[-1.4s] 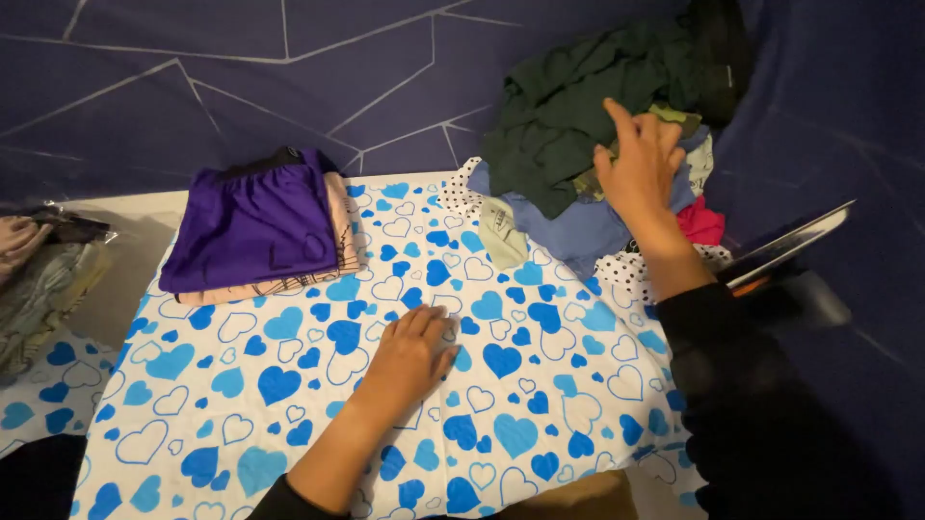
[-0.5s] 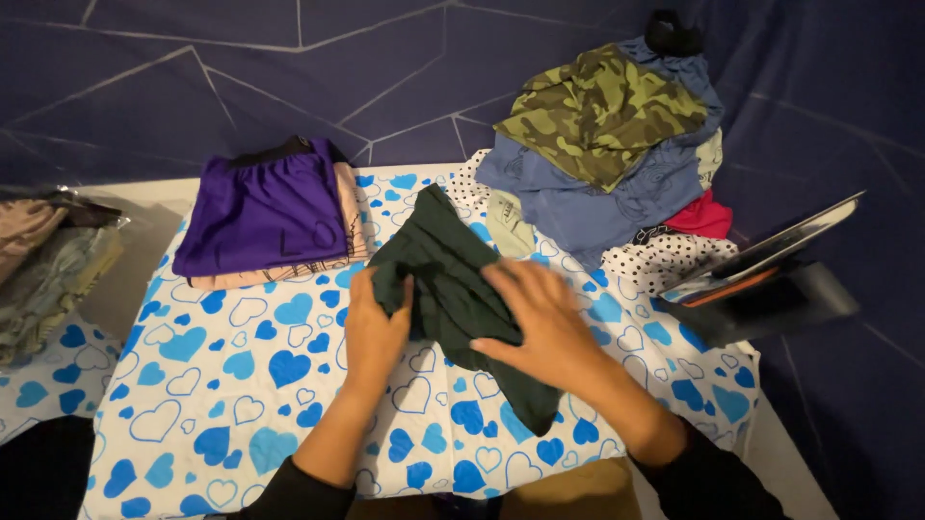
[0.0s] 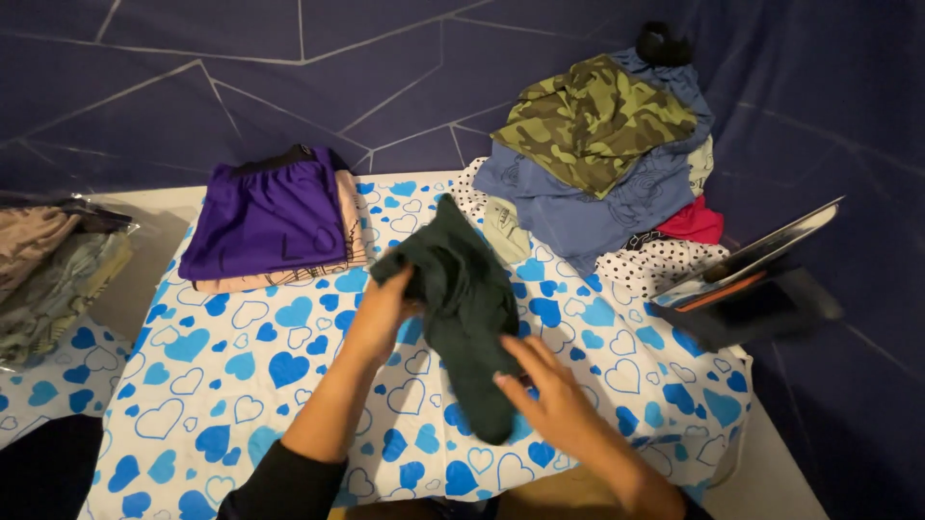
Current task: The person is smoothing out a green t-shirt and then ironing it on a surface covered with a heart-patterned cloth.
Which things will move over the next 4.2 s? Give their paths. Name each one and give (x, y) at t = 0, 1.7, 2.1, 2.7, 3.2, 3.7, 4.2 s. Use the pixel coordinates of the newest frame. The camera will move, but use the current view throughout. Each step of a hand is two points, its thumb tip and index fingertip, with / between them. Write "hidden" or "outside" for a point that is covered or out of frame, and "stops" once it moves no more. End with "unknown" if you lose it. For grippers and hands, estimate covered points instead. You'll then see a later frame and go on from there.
dark green lettered garment: (462, 306) (375, 414) (395, 334) (448, 242) (397, 334) (396, 326) (397, 325)
right hand: (500, 379)/(501, 340) (600, 386)/(582, 345) (743, 207)/(764, 189) (680, 259)/(682, 226) (557, 427)/(553, 397) (600, 342)/(624, 307) (631, 340)/(627, 309)

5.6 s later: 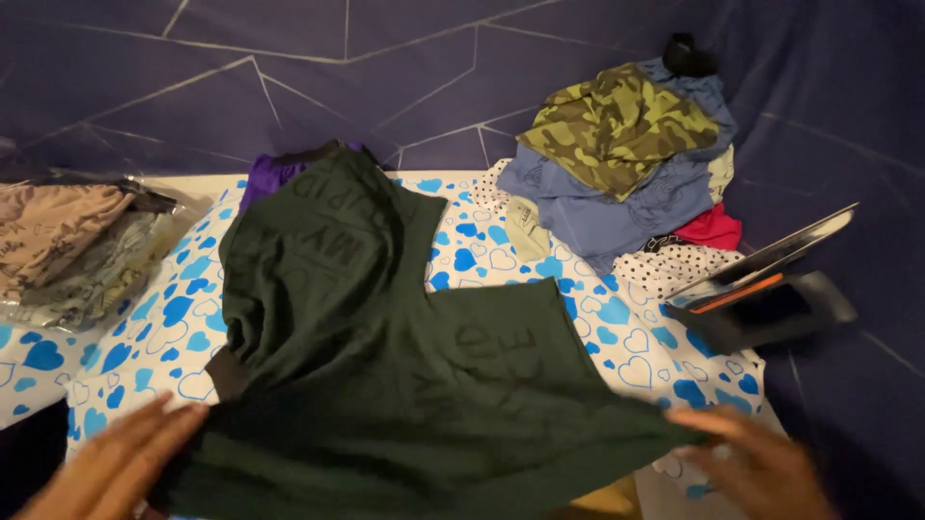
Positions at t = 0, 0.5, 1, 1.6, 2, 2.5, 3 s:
dark green lettered garment: (405, 368) (501, 210) (437, 52) (418, 305) (420, 331) (456, 329) (470, 318)
left hand: (164, 477)/(196, 417) (224, 29)/(218, 29) (164, 29)/outside (291, 397)/(291, 375) (241, 442)/(256, 432) (380, 481)/(430, 405) (475, 468)/(461, 339)
right hand: (695, 462)/(685, 421) (798, 103)/(808, 103) (792, 93)/(817, 73) (604, 390)/(604, 375) (649, 415)/(636, 396) (499, 470)/(512, 365) (548, 424)/(528, 398)

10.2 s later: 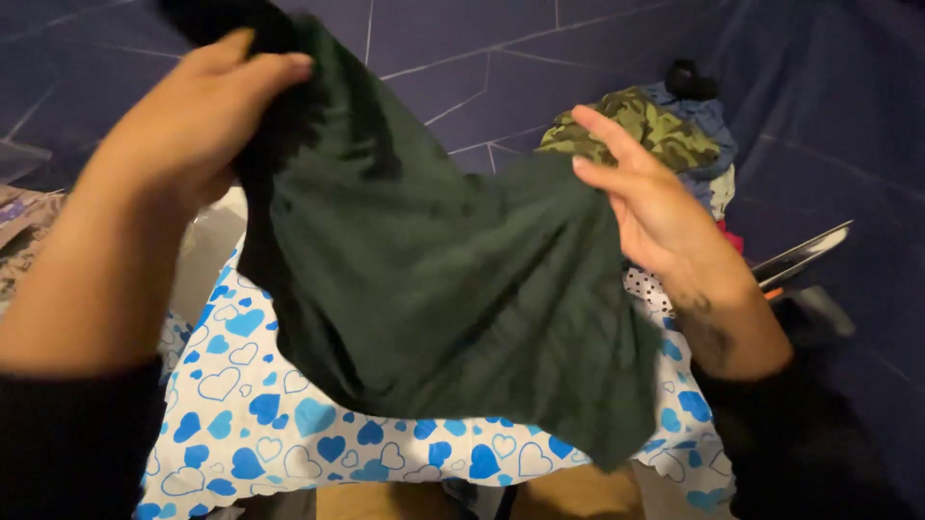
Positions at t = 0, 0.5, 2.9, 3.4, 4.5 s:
dark green lettered garment: (441, 274) (424, 74) (379, 115) (420, 292) (435, 340)
left hand: (285, 61)/(299, 65) (272, 77)/(281, 63) (183, 70)/(176, 60) (276, 384)/(283, 358) (434, 265)/(452, 249)

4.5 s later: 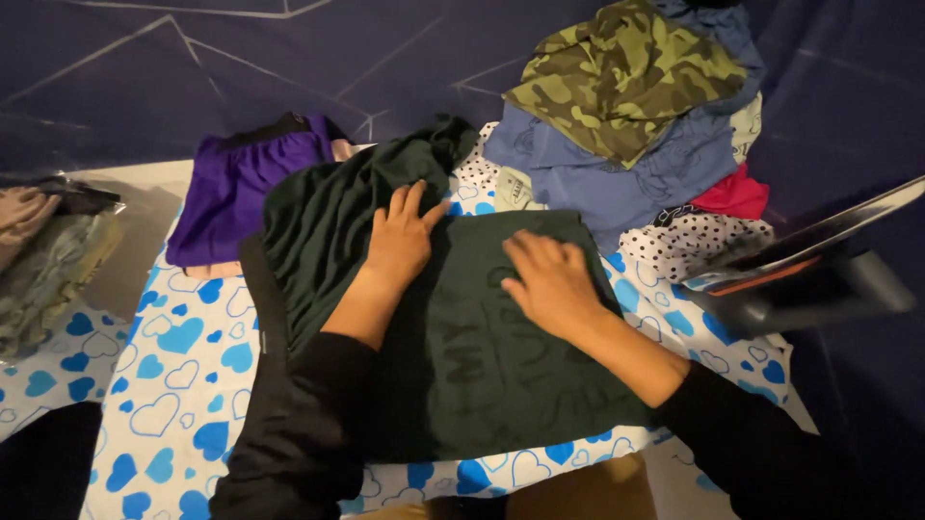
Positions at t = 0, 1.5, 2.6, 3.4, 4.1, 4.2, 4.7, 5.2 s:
dark green lettered garment: (426, 311) (427, 283) (422, 294) (412, 293) (410, 292) (407, 297) (411, 306) (413, 317)
clothes iron with orange trim: (799, 267) (799, 267) (559, 273) (514, 282) (469, 268) (457, 277) (408, 306) (368, 320)
left hand: (420, 224)/(440, 203) (280, 324)/(233, 306) (267, 291)/(271, 301) (253, 296)/(243, 293) (246, 293)/(233, 284) (252, 296)/(236, 285) (265, 305)/(224, 284) (260, 304)/(219, 282)
right hand: (508, 279)/(512, 239) (799, 313)/(918, 293) (572, 223)/(606, 219) (493, 243)/(542, 224) (452, 227)/(500, 214) (444, 240)/(490, 222) (397, 281)/(442, 247) (352, 301)/(395, 261)

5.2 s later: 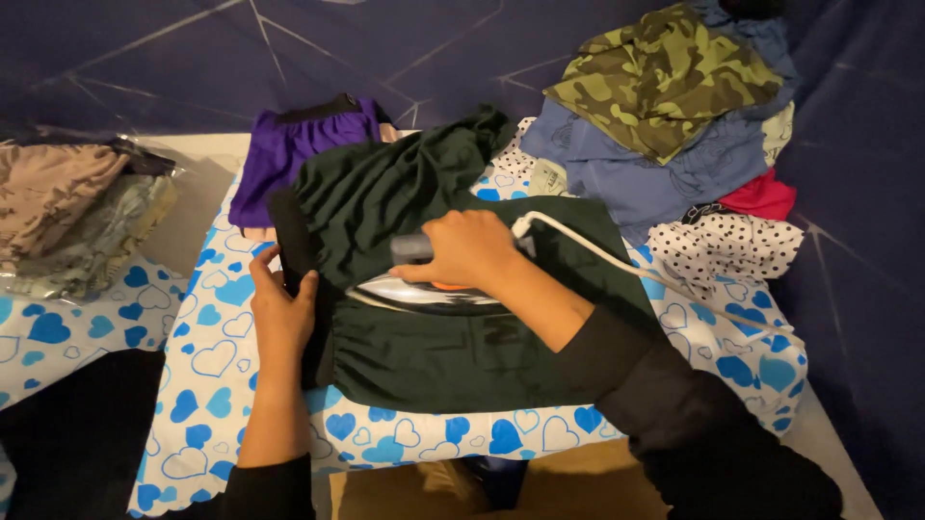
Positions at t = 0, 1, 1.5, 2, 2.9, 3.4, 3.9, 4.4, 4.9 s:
dark green lettered garment: (448, 303) (451, 290) (452, 286) (450, 286) (455, 276) (459, 280) (460, 280) (469, 270) (466, 286)
clothes iron with orange trim: (434, 282) (582, 304) (575, 286) (574, 274) (548, 241) (537, 238) (571, 257) (578, 259) (580, 280)
left hand: (310, 275)/(275, 251) (308, 281)/(269, 256) (306, 282)/(266, 257) (309, 268)/(256, 227) (453, 172)/(449, 176) (453, 187)/(447, 182) (453, 187)/(447, 181) (547, 307)/(554, 264) (638, 421)/(635, 362)
right hand: (401, 277)/(440, 246) (557, 279)/(604, 267) (546, 261)/(590, 246) (539, 241)/(588, 233) (522, 207)/(568, 206) (514, 196)/(559, 197) (538, 220)/(586, 213) (550, 224)/(592, 221) (551, 256)/(595, 242)

